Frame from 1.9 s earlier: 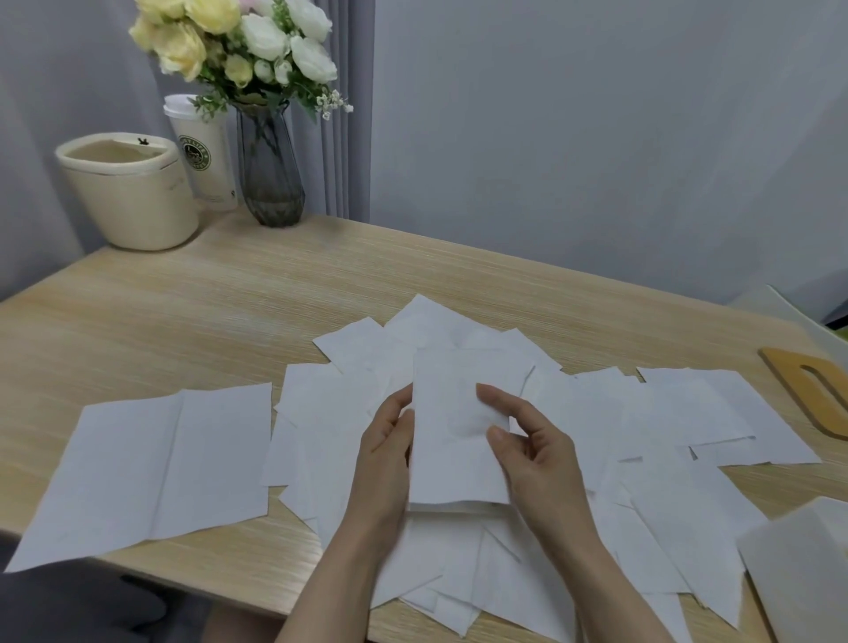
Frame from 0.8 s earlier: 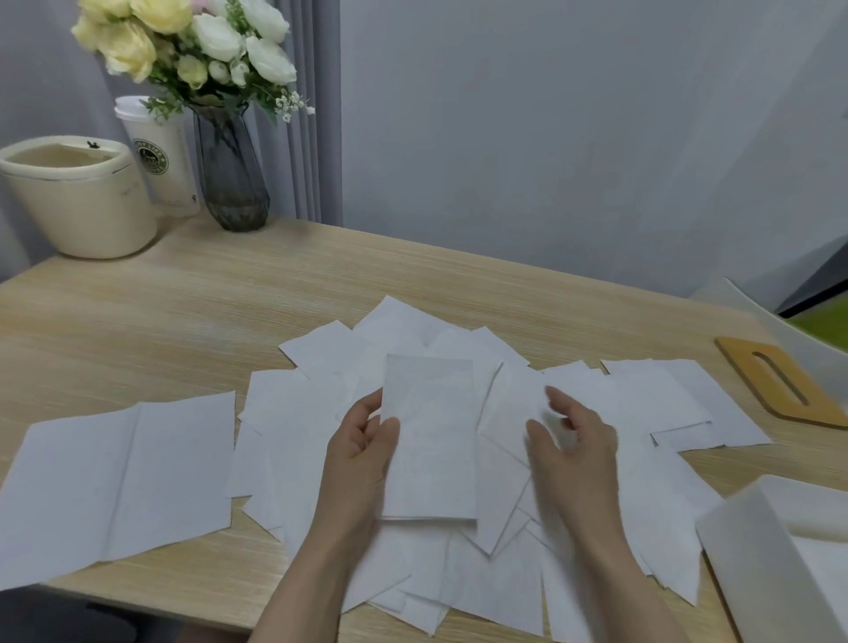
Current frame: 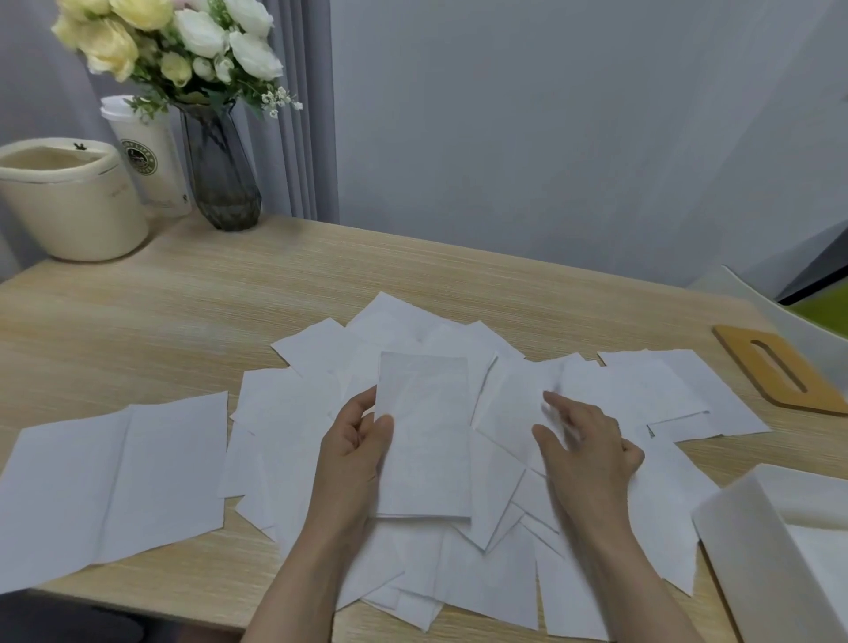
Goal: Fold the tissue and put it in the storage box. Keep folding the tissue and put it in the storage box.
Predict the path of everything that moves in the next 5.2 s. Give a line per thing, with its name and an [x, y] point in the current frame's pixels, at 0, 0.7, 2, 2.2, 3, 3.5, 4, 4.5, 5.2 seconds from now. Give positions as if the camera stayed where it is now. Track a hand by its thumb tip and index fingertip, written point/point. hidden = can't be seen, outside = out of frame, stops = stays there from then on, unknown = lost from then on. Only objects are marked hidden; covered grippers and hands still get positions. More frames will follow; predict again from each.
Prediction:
stack of folded white tissues: [424, 435] [424, 435] [423, 435] [422, 434] [412, 435] [412, 437] [415, 436] [447, 439] [469, 427]
folded white tissue: [521, 411] [546, 424] [562, 379] [538, 374] [422, 424] [420, 432] [422, 434] hidden hidden
left hand: [389, 417]/[395, 389] [390, 415]/[398, 389] [390, 419]/[395, 390] [398, 412]/[401, 386] [384, 410]/[393, 386] [375, 404]/[390, 384] [389, 412]/[391, 385] [431, 415]/[424, 377] [439, 416]/[350, 363]
right hand: [539, 426]/[540, 394] [589, 427]/[563, 409] [574, 396]/[595, 335] [556, 395]/[576, 329] [449, 437]/[447, 375] [445, 441]/[441, 382] [455, 441]/[473, 375] [466, 438]/[502, 371] [507, 466]/[510, 415]

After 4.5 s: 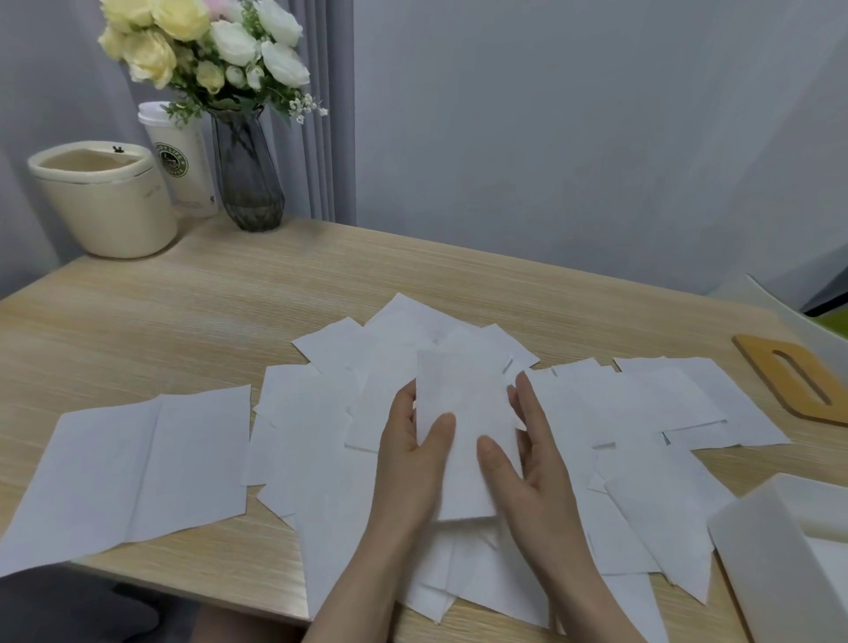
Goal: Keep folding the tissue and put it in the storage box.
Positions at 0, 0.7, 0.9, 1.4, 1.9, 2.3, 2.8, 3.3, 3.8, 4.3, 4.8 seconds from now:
stack of folded white tissues: [464, 435] [486, 422] [534, 438] [797, 528] outside outside outside outside outside outside hidden
left hand: [447, 414]/[441, 376] [455, 414]/[370, 360] [476, 430]/[434, 361] [677, 502]/[669, 446] outside outside outside/[841, 596] outside [782, 526]/[768, 498] [533, 452]/[539, 424] [360, 429]/[360, 400]
right hand: [481, 437]/[518, 372] [521, 466]/[526, 415] [580, 457]/[584, 412] [805, 517]/[803, 481] outside outside outside outside outside [718, 484]/[717, 439] [492, 430]/[483, 387]

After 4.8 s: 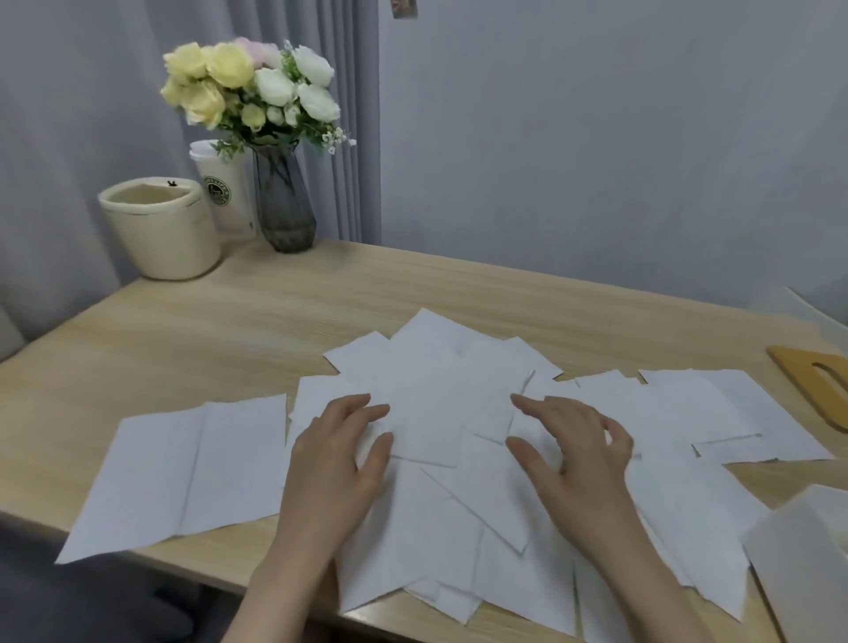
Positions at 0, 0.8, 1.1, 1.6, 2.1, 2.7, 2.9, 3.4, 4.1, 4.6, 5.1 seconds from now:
folded white tissue: [427, 414] [419, 408] [429, 399] [321, 438] [189, 439] [100, 468] [101, 471] [161, 450] [366, 420] stops
white tissue with center crease: [188, 471] [188, 471] [188, 471] [188, 471] [188, 471] [188, 471] [193, 467] [243, 436] [442, 423] [460, 407] [368, 417]
left hand: [389, 434]/[389, 408] [400, 441]/[388, 410] [389, 410]/[367, 380] [295, 436]/[308, 420] [155, 433]/[158, 413] [53, 468]/[58, 447] [54, 471]/[59, 449] [120, 445]/[122, 426] [347, 415]/[349, 392] [329, 411]/[342, 390] [331, 408]/[343, 392]
right hand: [514, 436]/[506, 396] [448, 409]/[427, 380] [459, 407]/[445, 377] [351, 447]/[328, 417] [263, 445]/[240, 418] [162, 459]/[209, 449] [184, 454]/[203, 461] [274, 408]/[278, 427] [458, 424]/[470, 426] [486, 409]/[481, 419] [390, 418]/[389, 429]

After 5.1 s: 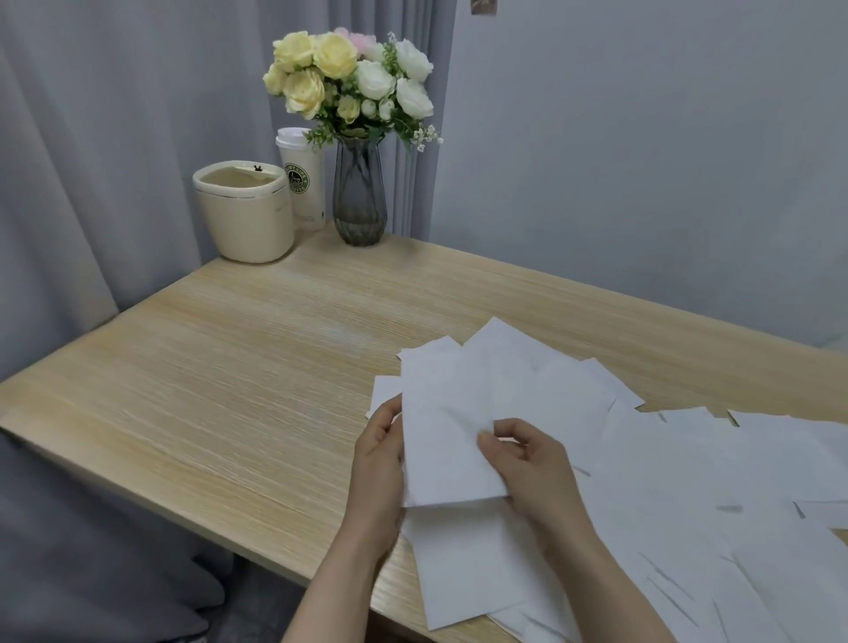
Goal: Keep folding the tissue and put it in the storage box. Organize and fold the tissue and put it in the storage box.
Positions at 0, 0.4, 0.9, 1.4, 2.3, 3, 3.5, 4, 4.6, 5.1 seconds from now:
white tissue with center crease: [452, 428] [446, 429] [451, 433] [447, 433] [447, 435] [450, 442] [452, 439] [460, 434] [576, 420] outside
folded white tissue: hidden hidden hidden [537, 414] [561, 394] [453, 439] [453, 437] [460, 434] hidden hidden
left hand: [416, 415]/[431, 401] [414, 415]/[427, 398] [418, 417]/[426, 398] [414, 420]/[422, 394] [415, 420]/[423, 396] [413, 414]/[428, 397] [411, 415]/[429, 398] [428, 417]/[436, 392] [558, 435]/[539, 401] [830, 559]/[827, 488]
right hand: [478, 434]/[478, 445] [474, 433]/[473, 441] [480, 437]/[480, 445] [541, 424]/[587, 386] [591, 398]/[583, 361] [490, 434]/[473, 407] [490, 431]/[472, 401] [495, 434]/[501, 394] [625, 484]/[631, 448] outside

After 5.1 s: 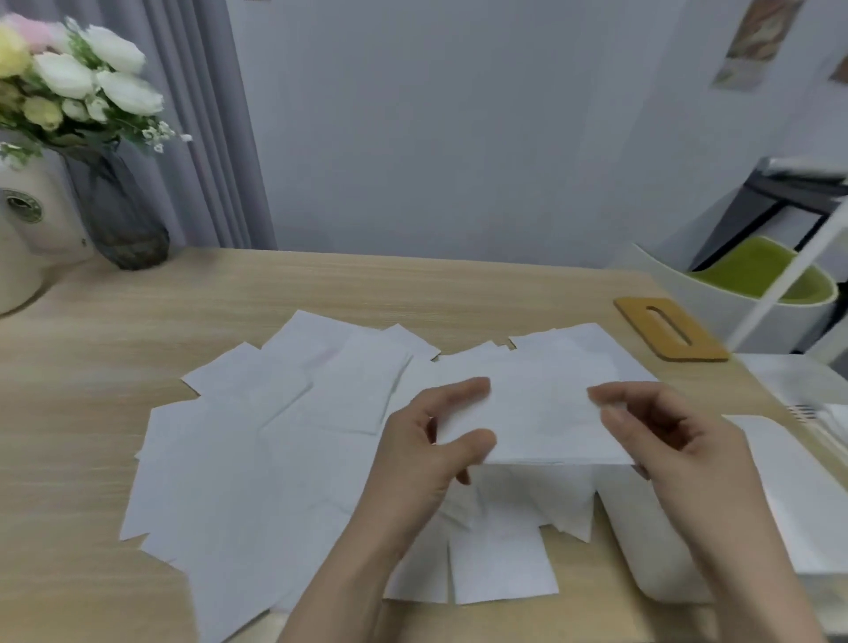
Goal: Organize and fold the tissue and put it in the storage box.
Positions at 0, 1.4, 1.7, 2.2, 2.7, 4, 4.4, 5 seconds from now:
white tissue with center crease: [533, 411] [735, 507] [739, 517] [728, 517] [709, 511] hidden hidden hidden
left hand: [498, 439]/[494, 383] [705, 488]/[690, 517] [709, 490]/[672, 536] [703, 498]/[672, 536] [664, 474]/[661, 436] [277, 446]/[287, 417] [277, 449]/[291, 424] [282, 450]/[298, 430]
right hand: [606, 409]/[593, 400] [805, 506]/[789, 502] [810, 507]/[793, 503] [806, 505]/[783, 498] [722, 472]/[733, 446] [346, 415]/[370, 374] [359, 409]/[361, 389] [381, 384]/[385, 365]

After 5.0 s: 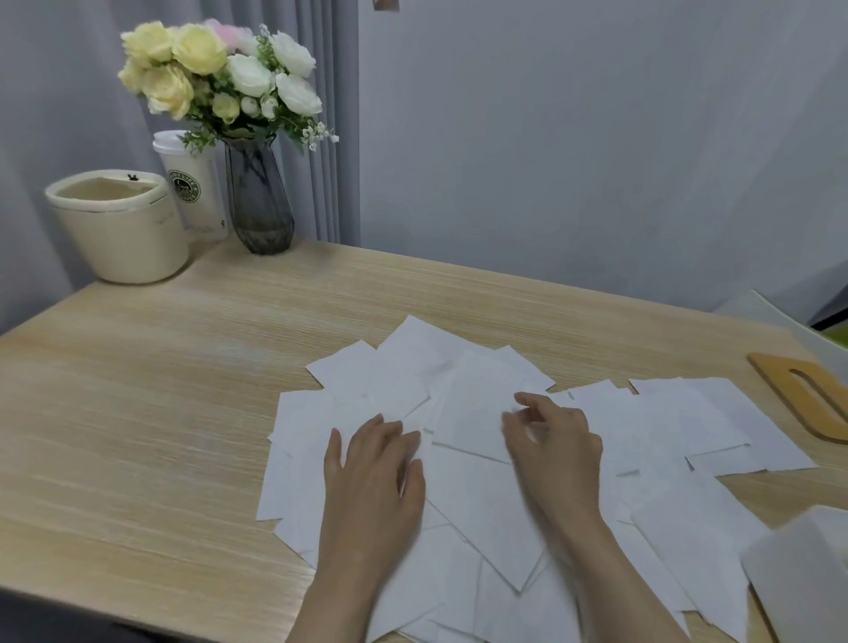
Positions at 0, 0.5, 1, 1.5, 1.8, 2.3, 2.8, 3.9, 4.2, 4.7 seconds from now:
folded white tissue: [480, 404] [480, 404] [480, 404] [477, 403] [509, 449] [499, 468] [434, 466] [335, 457] [339, 455] [395, 472]
folded white tissue: hidden hidden hidden hidden hidden [473, 395] [473, 395] [473, 395] [460, 406] [413, 440]
left hand: [411, 462]/[420, 443] [411, 459]/[419, 444] [411, 461]/[419, 445] [411, 460]/[420, 444] [421, 454]/[424, 432] [456, 464]/[452, 438] [407, 461]/[420, 438] [305, 454]/[314, 435] [308, 456]/[318, 437] [370, 466]/[384, 443]
right hand: [510, 411]/[513, 392] [490, 422]/[507, 389] [531, 416]/[517, 390] [518, 417]/[499, 402] [544, 457]/[533, 429] [539, 458]/[521, 440] [468, 466]/[457, 441] [466, 415]/[498, 410] [494, 404]/[493, 382] [498, 401]/[493, 377]

